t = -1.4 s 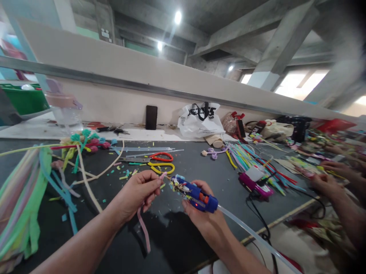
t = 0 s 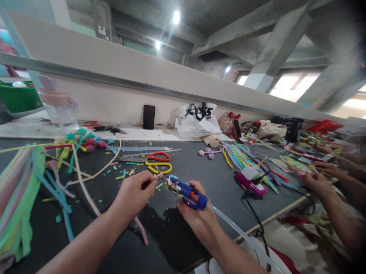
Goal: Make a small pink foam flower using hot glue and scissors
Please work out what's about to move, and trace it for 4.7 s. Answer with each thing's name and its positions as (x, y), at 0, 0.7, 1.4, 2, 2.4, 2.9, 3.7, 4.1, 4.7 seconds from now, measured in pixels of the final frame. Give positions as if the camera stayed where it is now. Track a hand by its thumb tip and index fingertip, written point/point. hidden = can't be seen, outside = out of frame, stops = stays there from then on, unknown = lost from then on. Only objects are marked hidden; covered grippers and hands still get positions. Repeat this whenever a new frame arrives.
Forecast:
blue hot glue gun: (188, 193) (195, 190) (195, 193) (198, 196) (198, 196) (196, 195) (201, 192) (201, 192) (204, 194)
long pink foam stem with flower bud: (136, 205) (138, 202) (138, 200) (136, 212) (135, 212) (135, 212) (139, 206) (141, 188) (149, 197)
left hand: (157, 181)/(155, 189) (157, 177)/(155, 182) (159, 174)/(154, 187) (157, 185)/(154, 186) (158, 188)/(156, 187) (156, 188)/(154, 187) (164, 180)/(156, 183) (157, 179)/(155, 185) (160, 181)/(156, 185)
right hand: (181, 201)/(185, 189) (183, 199)/(190, 186) (187, 199)/(193, 188) (188, 203)/(194, 189) (186, 204)/(194, 192) (185, 204)/(192, 191) (189, 200)/(198, 187) (189, 199)/(197, 186) (189, 203)/(199, 189)

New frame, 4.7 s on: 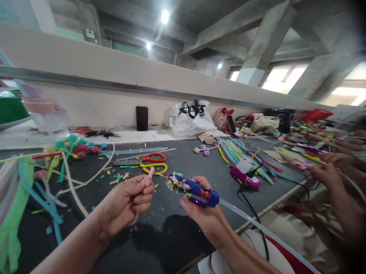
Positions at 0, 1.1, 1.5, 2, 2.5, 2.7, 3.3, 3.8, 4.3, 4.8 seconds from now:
blue hot glue gun: (196, 191) (191, 192) (190, 194) (195, 189) (189, 190) (188, 190) (196, 186) (191, 191) stops
long pink foam stem with flower bud: (140, 199) (140, 202) (139, 199) (141, 189) (126, 197) (125, 197) (142, 193) (143, 199) (144, 200) (141, 201)

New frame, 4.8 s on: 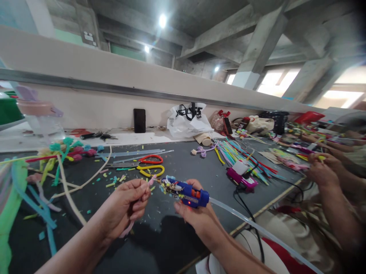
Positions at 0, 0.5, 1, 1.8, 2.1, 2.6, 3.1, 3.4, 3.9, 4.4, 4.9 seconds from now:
blue hot glue gun: (188, 192) (181, 183) (182, 182) (190, 188) stops
long pink foam stem with flower bud: (137, 204) (122, 175) (115, 172) (106, 180) (116, 180) (138, 187) (142, 194) (141, 202) (143, 206) (143, 210) (143, 209)
small pink foam petal piece: hidden hidden hidden hidden hidden (162, 189) (159, 191) (158, 197) (156, 199) (154, 205) (153, 204)
left hand: (150, 187)/(145, 196) (129, 171)/(125, 176) (123, 166)/(119, 169) (119, 173)/(113, 178) (126, 175)/(122, 182) (144, 181)/(144, 188) (154, 187)/(147, 195) (155, 195)/(145, 202) (155, 200)/(145, 209) (153, 206)/(144, 212) (154, 205)/(144, 212)
right hand: (176, 205)/(185, 190) (183, 194)/(185, 180) (188, 195)/(186, 176) (138, 199)/(136, 194) (138, 197)/(137, 199) (165, 190)/(159, 189) (161, 190)/(165, 196) (164, 194)/(161, 200) (171, 196)/(162, 200) (167, 200)/(160, 205) (162, 202)/(159, 207)

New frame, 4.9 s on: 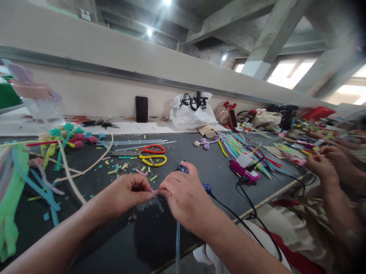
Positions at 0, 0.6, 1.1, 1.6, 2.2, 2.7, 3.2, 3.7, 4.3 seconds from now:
long pink foam stem with flower bud: (146, 196) (146, 193) (147, 190) (146, 187) (136, 178) (139, 182) (142, 185) stops
small pink foam petal piece: (156, 192) (156, 189) (155, 187) (155, 182) hidden hidden hidden hidden hidden
small pink foam petal piece: hidden hidden hidden hidden hidden (165, 171) (161, 176) (155, 183) (153, 185)
left hand: (157, 192)/(147, 199) (156, 191)/(144, 195) (157, 189)/(145, 194) (155, 183)/(144, 189) (142, 173)/(134, 178) (145, 177)/(139, 183) (147, 179)/(139, 188) (148, 180)/(140, 187) (149, 184)/(142, 190)
right hand: (166, 190)/(162, 194) (164, 185)/(161, 185) (162, 186)/(161, 192) (165, 176)/(162, 181) (158, 196)/(155, 199) (168, 171)/(165, 168) (163, 177)/(164, 181) (160, 181)/(161, 188) (161, 183)/(158, 187)

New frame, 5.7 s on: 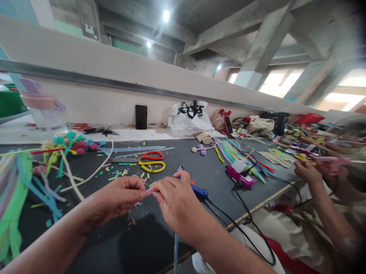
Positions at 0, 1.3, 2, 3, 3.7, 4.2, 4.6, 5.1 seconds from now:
left hand: (148, 191)/(140, 196) (145, 196)/(139, 198) (150, 188)/(145, 195) (150, 191)/(145, 184) (150, 190)/(147, 191) (151, 192)/(147, 193) (148, 191)/(152, 190) (150, 192)/(151, 191)
right hand: (158, 191)/(153, 196) (150, 196)/(148, 195) (153, 193)/(151, 192) (153, 194)/(154, 194) (163, 177)/(153, 186) (154, 192)/(156, 189) (157, 188)/(159, 187) (158, 187)/(159, 183)

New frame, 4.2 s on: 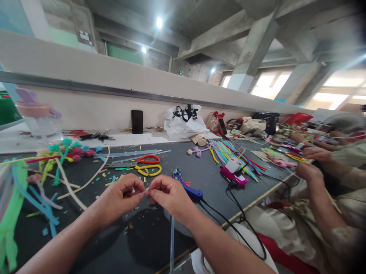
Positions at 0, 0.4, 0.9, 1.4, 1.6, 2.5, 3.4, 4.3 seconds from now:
long pink foam stem with flower bud: (136, 195) (133, 196) (134, 195) (137, 191) (138, 192) (123, 212) (124, 217) (139, 210)
left hand: (146, 195)/(143, 196) (144, 193)/(148, 192) (145, 194)/(147, 193) (146, 182)/(143, 186) (149, 185)/(144, 188) (156, 191)/(154, 193) (153, 194)/(151, 205) (155, 202)/(141, 217)
right hand: (149, 194)/(151, 191) (152, 190)/(154, 189) (153, 189)/(154, 186) (150, 188)/(150, 176) (151, 189)/(148, 183) (158, 188)/(157, 188) (152, 196)/(151, 196) (153, 199)/(153, 196)

